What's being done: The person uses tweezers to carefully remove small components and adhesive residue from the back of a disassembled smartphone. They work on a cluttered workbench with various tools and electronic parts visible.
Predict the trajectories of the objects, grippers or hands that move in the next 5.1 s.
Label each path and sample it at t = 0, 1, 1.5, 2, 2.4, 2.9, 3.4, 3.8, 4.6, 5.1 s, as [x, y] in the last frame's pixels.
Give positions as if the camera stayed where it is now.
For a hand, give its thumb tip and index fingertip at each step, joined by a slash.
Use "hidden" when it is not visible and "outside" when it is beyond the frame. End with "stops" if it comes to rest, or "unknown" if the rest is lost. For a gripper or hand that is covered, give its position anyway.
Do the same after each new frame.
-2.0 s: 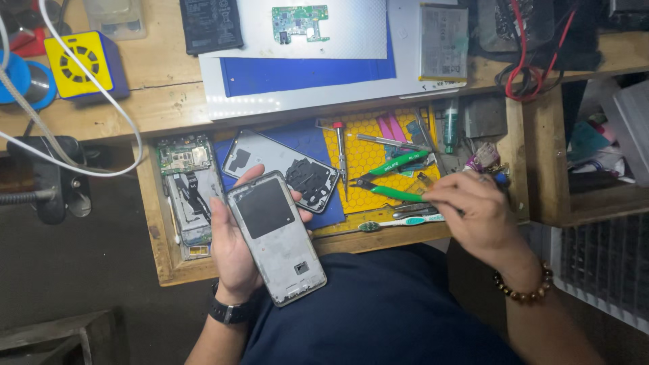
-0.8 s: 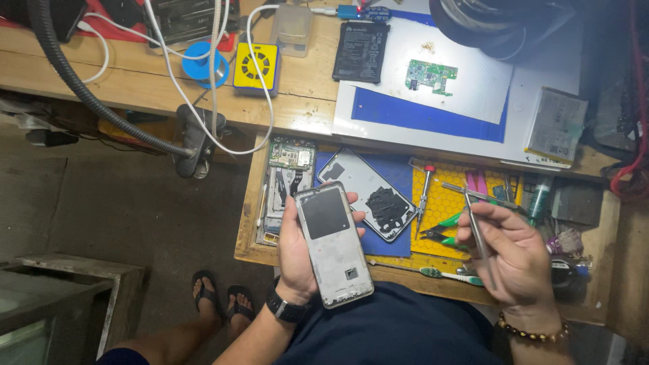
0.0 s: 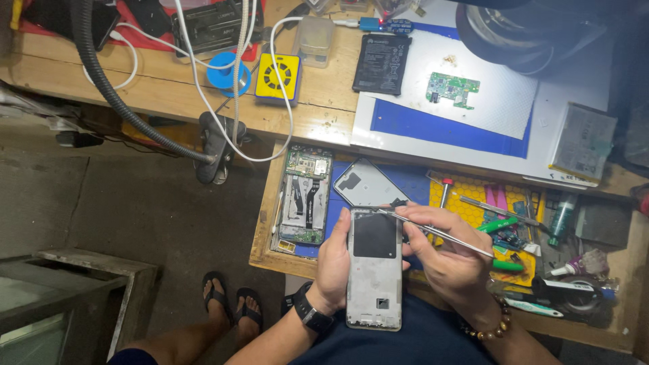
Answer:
gray phone frame with black square pad: [374, 269] [369, 269] [367, 270] [365, 271] [364, 272] [360, 272] stops
metal tweezers: [438, 232] [428, 231] [422, 231] [403, 231] [400, 237] [403, 240] [398, 243] [396, 239] [392, 250] [402, 234]
left hand: [343, 210]/[394, 210] [338, 211]/[390, 216] [338, 211]/[389, 220] [339, 209]/[386, 219] [337, 211]/[376, 220] [336, 209]/[376, 220] [337, 209]/[378, 219] [336, 208]/[377, 217] [334, 208]/[375, 216] [335, 208]/[379, 221]
right hand: [409, 225]/[409, 215] [396, 226]/[398, 214] [391, 225]/[393, 214] [374, 225]/[377, 216] [372, 226]/[373, 219] [373, 228]/[375, 221] [369, 229]/[370, 222] [366, 227]/[368, 221] [359, 230]/[361, 223] [374, 224]/[372, 214]

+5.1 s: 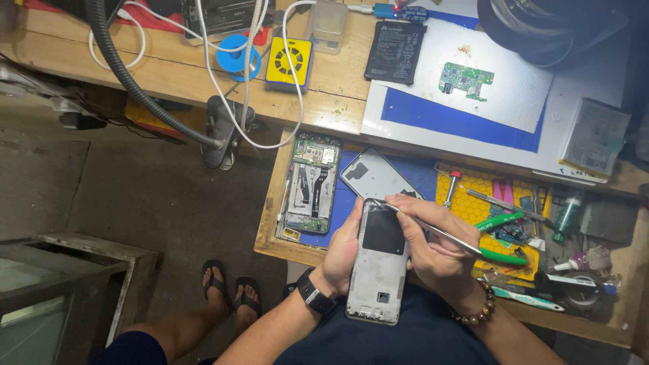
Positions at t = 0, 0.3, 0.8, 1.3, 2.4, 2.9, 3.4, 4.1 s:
metal tweezers: [430, 227] [420, 225] [425, 225] [418, 225] [425, 228] [417, 248] [430, 228] [450, 225]
left hand: [357, 200]/[402, 213] [356, 197]/[400, 207] [351, 196]/[403, 215] [357, 198]/[398, 205] [357, 198]/[400, 209] [353, 198]/[401, 206] [353, 199]/[405, 213] [339, 193]/[396, 196]
right hand: [402, 216]/[401, 206] [392, 215]/[394, 208] [396, 215]/[398, 207] [389, 216]/[391, 207] [389, 219]/[386, 212] [390, 239]/[387, 234] [396, 222]/[393, 218] [417, 215]/[416, 205]

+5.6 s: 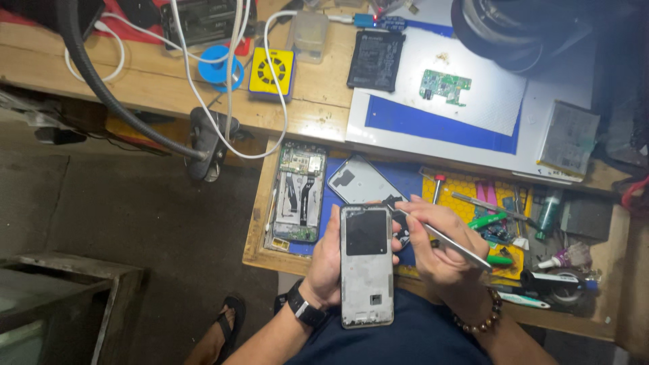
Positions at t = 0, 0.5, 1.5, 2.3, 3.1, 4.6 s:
metal tweezers: [441, 236] [435, 252] [423, 244] [440, 245] [446, 262] [442, 263]
left hand: [332, 208]/[380, 203] [332, 208]/[381, 203] [330, 209]/[384, 213] [331, 210]/[378, 203] [334, 211]/[379, 204] [320, 206]/[356, 197]
right hand: [411, 217]/[414, 211] [405, 226]/[413, 221] [395, 226]/[402, 216] [407, 222]/[407, 217] [414, 238]/[427, 231] [410, 249]/[414, 239]

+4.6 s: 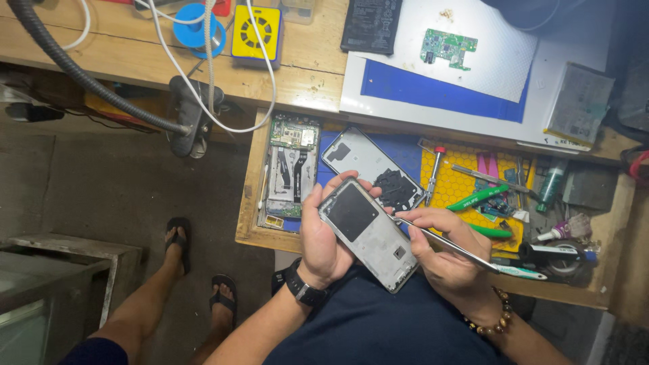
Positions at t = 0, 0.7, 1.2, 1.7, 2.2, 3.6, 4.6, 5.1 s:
gray phone frame with black square pad: [369, 235] [369, 236] [369, 237] [372, 241] [376, 244] [385, 250] [391, 252] [392, 251]
metal tweezers: [444, 242] [404, 204] [402, 204] [411, 211] [421, 227] [443, 270] [433, 244] [429, 235]
left hand: [317, 185]/[355, 175] [316, 185]/[355, 174] [315, 186]/[351, 175] [320, 188]/[356, 179] [326, 190]/[361, 182] [342, 191]/[374, 187] stops
right hand: [411, 229]/[415, 218] [373, 192]/[373, 183] [370, 189]/[372, 181] [381, 194]/[380, 187] [390, 206]/[393, 199] [416, 248]/[424, 239] [407, 221]/[413, 216] [399, 213]/[407, 208]

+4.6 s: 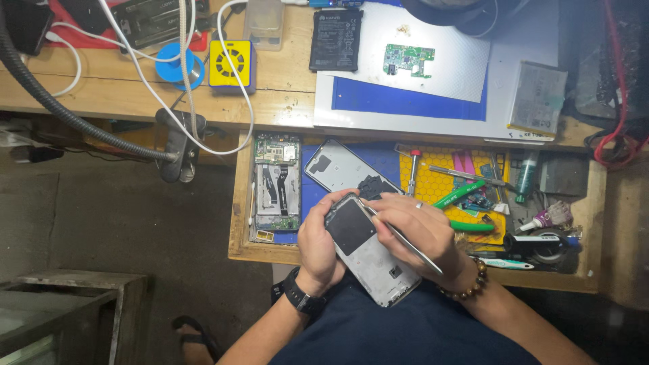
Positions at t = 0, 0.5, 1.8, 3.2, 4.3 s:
gray phone frame with black square pad: [371, 250] [372, 249] [346, 250] [348, 253] [343, 251]
metal tweezers: [401, 237] [396, 229] [400, 254] [386, 247] [417, 278]
left hand: [325, 200]/[352, 191] [324, 199]/[351, 190] [311, 204]/[336, 194] [315, 205]/[341, 195] [311, 206]/[334, 197]
right hand: [375, 218]/[379, 212] [369, 212]/[374, 205] [382, 236]/[391, 222] [370, 232]/[381, 217] [402, 261]/[411, 253]

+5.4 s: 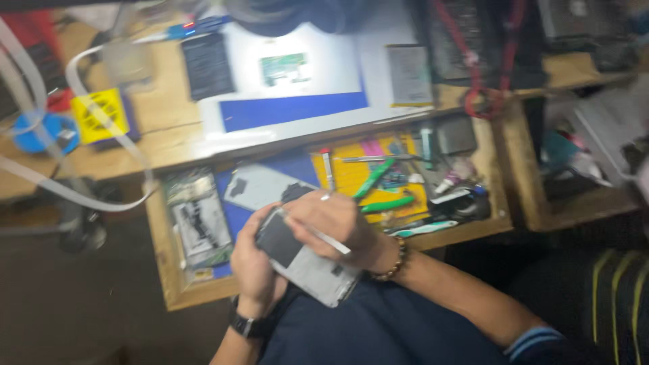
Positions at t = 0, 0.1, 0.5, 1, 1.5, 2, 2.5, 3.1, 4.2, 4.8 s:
gray phone frame with black square pad: [306, 258] [310, 255] [310, 254] [308, 254] [313, 252] [307, 253] [308, 252] [312, 254] [308, 254] [292, 254]
metal tweezers: [316, 232] [319, 224] [317, 225] [368, 263] [316, 230] [380, 275] [345, 246] [357, 254] [378, 274] [393, 259]
left hand: [256, 223]/[274, 207] [255, 220]/[277, 205] [252, 219]/[277, 203] [252, 219]/[279, 203] [257, 216]/[280, 201] [253, 217]/[278, 204] [254, 217]/[279, 202] [260, 216]/[286, 204] [254, 216]/[278, 203] [232, 226]/[256, 205]
right hand: [293, 225]/[294, 216] [292, 217]/[290, 210] [287, 218]/[287, 213] [337, 251]/[339, 246] [286, 218]/[285, 212] [350, 261]/[348, 256] [316, 234]/[314, 229] [330, 241]/[328, 236] [347, 261]/[347, 254] [363, 258]/[364, 237]

